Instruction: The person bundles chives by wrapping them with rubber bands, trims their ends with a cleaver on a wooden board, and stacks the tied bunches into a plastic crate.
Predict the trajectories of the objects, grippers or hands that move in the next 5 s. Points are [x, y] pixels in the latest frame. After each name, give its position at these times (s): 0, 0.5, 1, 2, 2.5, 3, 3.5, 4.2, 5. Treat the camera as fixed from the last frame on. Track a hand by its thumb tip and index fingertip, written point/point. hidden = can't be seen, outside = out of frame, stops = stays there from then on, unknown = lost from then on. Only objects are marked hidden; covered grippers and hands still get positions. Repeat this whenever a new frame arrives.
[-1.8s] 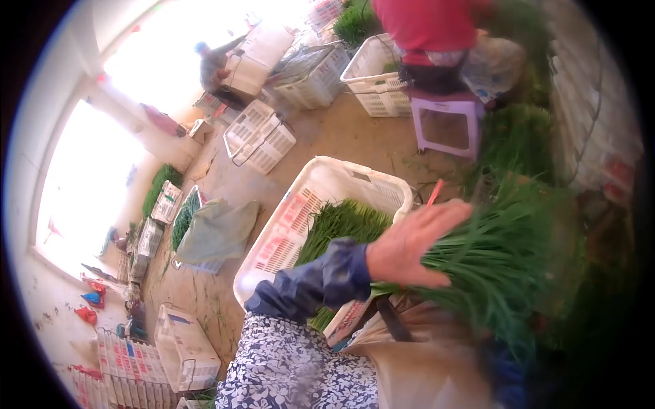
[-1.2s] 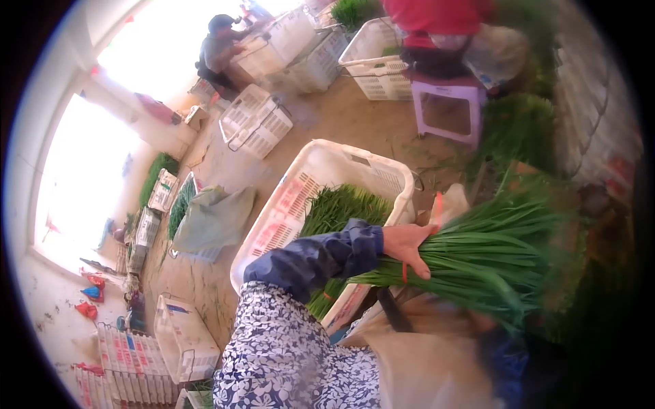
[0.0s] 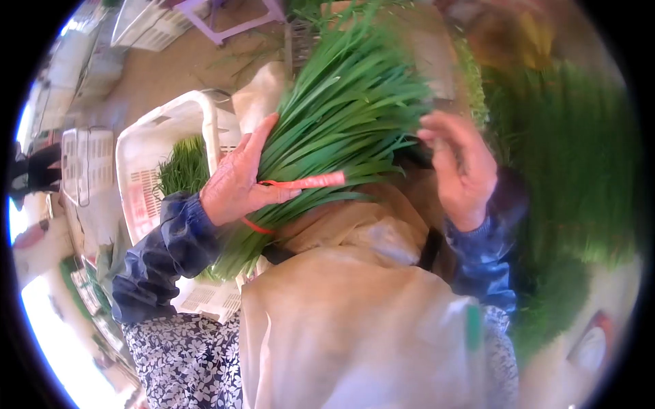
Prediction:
chive bunch tied with red band: [322, 138] [327, 170] [323, 181] [233, 158] [230, 158] [217, 164] [219, 120] [231, 148] [243, 140]
left hand: [295, 194]/[276, 117] [312, 212]/[294, 149] [306, 173]/[294, 137] [212, 138]/[213, 109] [212, 136]/[209, 108] [198, 157]/[194, 108] [193, 166]/[183, 117] [204, 167]/[195, 119] [203, 166]/[201, 128]
right hand: [437, 143]/[436, 114] [370, 125]/[359, 104] [361, 156]/[350, 151] [255, 114]/[255, 97] [239, 121]/[228, 112] [235, 145]/[229, 133] [221, 152]/[211, 147] [254, 91]/[239, 73] [249, 2]/outside

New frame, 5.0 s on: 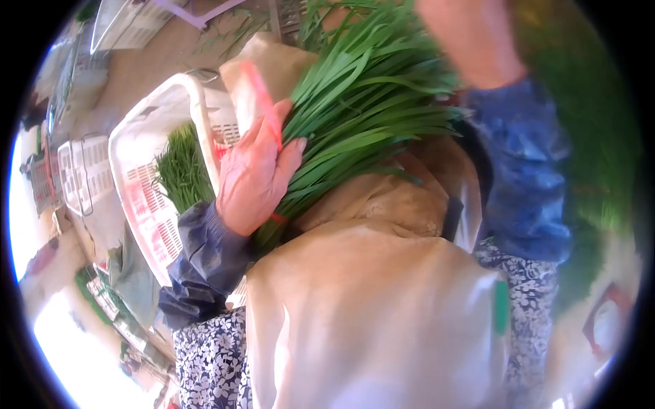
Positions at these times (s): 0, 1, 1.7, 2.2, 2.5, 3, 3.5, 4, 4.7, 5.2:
chive bunch tied with red band: [343, 118] [319, 133] [332, 98] [307, 132] [315, 153] [323, 117] [293, 134] [284, 152] [297, 176] [293, 149]
left hand: [291, 147]/[285, 102] [292, 144]/[273, 86] [271, 220]/[237, 127] [266, 222]/[234, 135] [273, 232]/[228, 142] [274, 237]/[235, 143] [267, 239]/[232, 153] [268, 246]/[237, 152] [263, 243]/[241, 192] [266, 239]/[240, 180]
right hand: outside [335, 130]/[334, 122] [318, 159]/[316, 150] [400, 176]/[373, 160] [422, 110]/[419, 97] [279, 173]/[284, 171] [267, 213]/[260, 212] [269, 228]/[270, 212] [416, 185]/[416, 178] [290, 189]/[288, 179]

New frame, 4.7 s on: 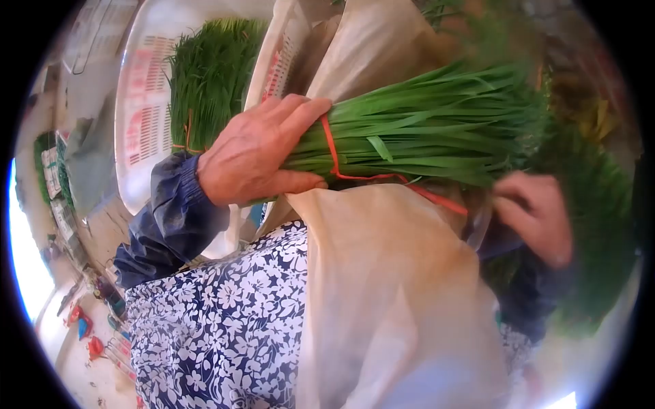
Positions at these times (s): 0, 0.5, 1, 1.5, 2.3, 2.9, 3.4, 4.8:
chive bunch tied with red band: [399, 131] [423, 106] [467, 140] [493, 147] [465, 105] [475, 93] [461, 96] [488, 117]
left hand: [310, 177]/[322, 109] [326, 174]/[353, 96] [353, 177]/[383, 101] [474, 146]/[498, 101] [465, 69]/[462, 7] [451, 80]/[466, 11] [448, 54]/[455, 2] [453, 163]/[488, 155]
right hand: [499, 201]/[499, 197] [406, 140]/[417, 131] [576, 192]/[579, 189] [554, 135]/[555, 129] [452, 176]/[470, 140] [458, 164]/[486, 114] [444, 183]/[468, 139] [495, 178]/[514, 157]

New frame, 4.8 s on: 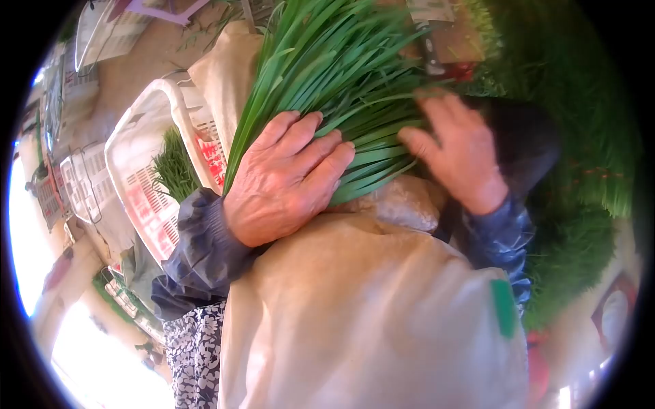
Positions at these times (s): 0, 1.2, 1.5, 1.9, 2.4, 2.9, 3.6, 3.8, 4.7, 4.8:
chive bunch tied with red band: [322, 107] [306, 95] [301, 93] [239, 177] [228, 68] [260, 35] outside outside [270, 9] [264, 13]
left hand: [321, 179]/[346, 146] [322, 178]/[344, 147] [325, 185]/[342, 147] [177, 189]/[180, 169] [112, 178]/[129, 116] [201, 53]/outside unknown
right hand: [404, 145]/[415, 103] [378, 101]/[383, 95] [444, 61]/[438, 46] [257, 207]/[195, 178] [261, 99]/[223, 15] [315, 11]/outside unknown

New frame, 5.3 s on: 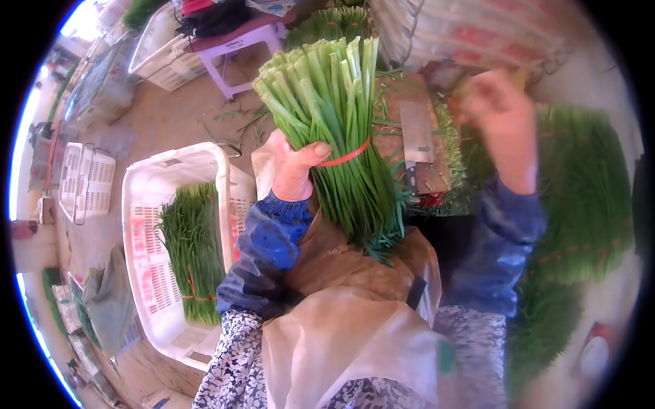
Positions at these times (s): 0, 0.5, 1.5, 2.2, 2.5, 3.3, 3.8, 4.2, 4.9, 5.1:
chive bunch tied with red band: [338, 153] [340, 150] [337, 163] [332, 158] [330, 148] [355, 166] [281, 159] [292, 253] [298, 247] [302, 247]
left hand: [325, 146]/[320, 108] [331, 149]/[324, 108] [316, 158]/[313, 117] [317, 162]/[313, 123] [335, 176]/[328, 134] [351, 191]/[331, 127] [221, 169]/[238, 120] [185, 248]/[153, 197] [268, 285]/[246, 217] [290, 283]/[270, 224]
right hand: [491, 94]/[484, 83] [358, 113]/[361, 108] [386, 172]/[382, 132] [461, 143]/[459, 121] [345, 146]/[340, 128] unknown

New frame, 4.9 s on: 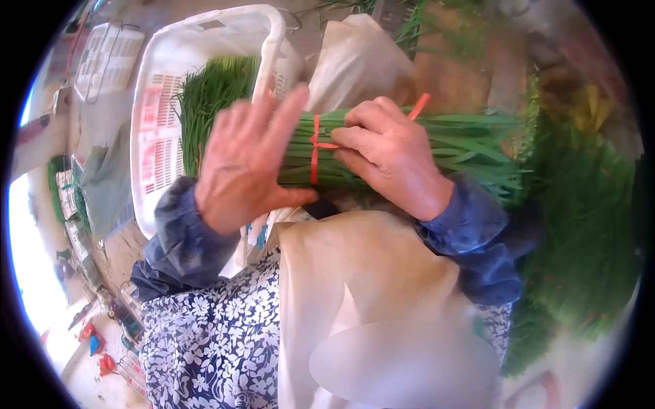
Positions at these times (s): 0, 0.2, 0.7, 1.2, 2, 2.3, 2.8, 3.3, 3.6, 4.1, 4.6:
chive bunch tied with red band: [358, 151] [360, 154] [380, 155] [361, 169] [368, 156] [370, 156] [374, 151] [377, 158] [410, 167] [422, 190] [360, 139]
left hand: [298, 190]/[301, 89] [325, 195]/[326, 111] [319, 177]/[318, 160] [307, 192]/[310, 173] [290, 146]/[295, 134] [223, 85]/[229, 97] [301, 146]/[311, 131] [300, 146]/[306, 140] [287, 88]/outside [340, 221]/[380, 157] [222, 169]/[218, 120]
right hand: [343, 157]/[343, 144] [348, 160]/[345, 149] [327, 238]/[343, 229] [336, 263]/[352, 255] [350, 238]/[358, 230] [354, 230]/[363, 221] [348, 231]/[359, 225] [354, 234]/[364, 230] [342, 253]/[360, 245] [335, 319]/[354, 304] [369, 174]/[377, 92]

